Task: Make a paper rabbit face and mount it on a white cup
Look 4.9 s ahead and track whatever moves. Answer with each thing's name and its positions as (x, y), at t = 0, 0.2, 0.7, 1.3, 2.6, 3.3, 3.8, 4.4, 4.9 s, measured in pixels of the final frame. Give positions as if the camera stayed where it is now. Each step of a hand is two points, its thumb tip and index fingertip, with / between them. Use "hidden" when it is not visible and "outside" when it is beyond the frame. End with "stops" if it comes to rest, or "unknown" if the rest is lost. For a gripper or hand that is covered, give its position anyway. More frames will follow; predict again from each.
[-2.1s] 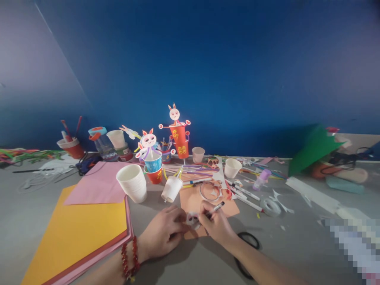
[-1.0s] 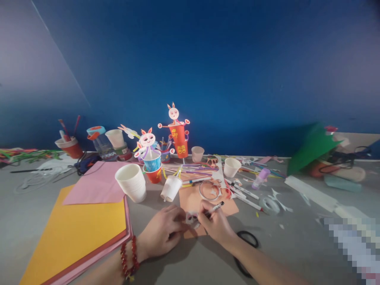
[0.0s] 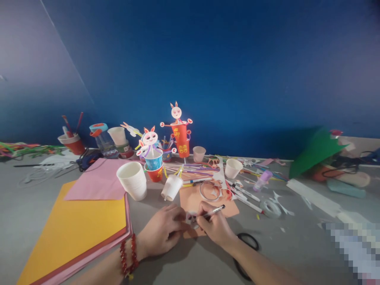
black pen with silvery barrel: (211, 213) (211, 213) (211, 212) (211, 212) (213, 210) (212, 211) (220, 206) (256, 201) (263, 207)
left hand: (179, 231)/(194, 233) (179, 231)/(194, 233) (179, 231)/(194, 233) (178, 232)/(193, 232) (178, 231)/(191, 233) (178, 231)/(193, 232) (180, 230)/(190, 233) (177, 230)/(187, 234) (181, 223)/(189, 229)
right hand: (200, 219)/(202, 221) (200, 219)/(202, 221) (200, 217)/(203, 220) (200, 217)/(203, 221) (201, 214)/(205, 219) (200, 215)/(204, 220) (205, 207)/(209, 210) (234, 190)/(229, 189) (254, 210)/(254, 214)

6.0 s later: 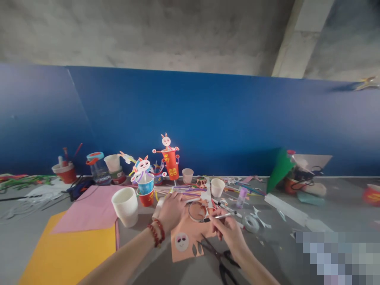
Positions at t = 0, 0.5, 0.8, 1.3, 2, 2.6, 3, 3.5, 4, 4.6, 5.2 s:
black pen with silvery barrel: (221, 217) (223, 212) (216, 212) (211, 224) (225, 209) (223, 210) hidden hidden hidden hidden hidden
white marker with red end: hidden hidden hidden hidden hidden (230, 212) (237, 210) (218, 217) (232, 200) (199, 227) (198, 235)
left hand: (184, 207)/(187, 208) (189, 202)/(191, 204) (189, 211)/(192, 214) (193, 226)/(193, 236) (170, 215)/(172, 216) (173, 214)/(174, 216) (174, 212)/(177, 215) (203, 228)/(202, 231) (174, 232)/(175, 255) (168, 252)/(178, 254) (173, 259)/(185, 254)
right hand: (211, 215)/(212, 220) (218, 206)/(216, 213) (213, 207)/(211, 213) (208, 217)/(209, 225) (227, 210)/(228, 217) (236, 218)/(232, 217) (240, 209)/(241, 211) (209, 215)/(212, 221) (221, 202)/(225, 209) (188, 237)/(191, 236) (189, 241)/(192, 245)

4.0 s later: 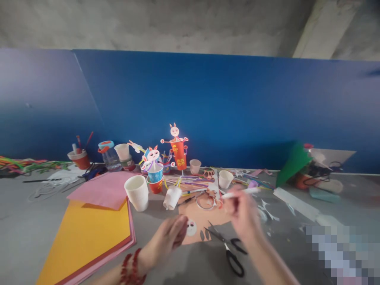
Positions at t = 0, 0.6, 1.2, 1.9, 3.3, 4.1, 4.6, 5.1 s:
white marker with red end: (242, 192) (207, 215) (206, 222) stops
left hand: (183, 219)/(184, 239) (176, 236)/(186, 238) (181, 241)/(193, 238) stops
right hand: (231, 194)/(235, 200) (196, 223)/(199, 223) (196, 227)/(199, 231) stops

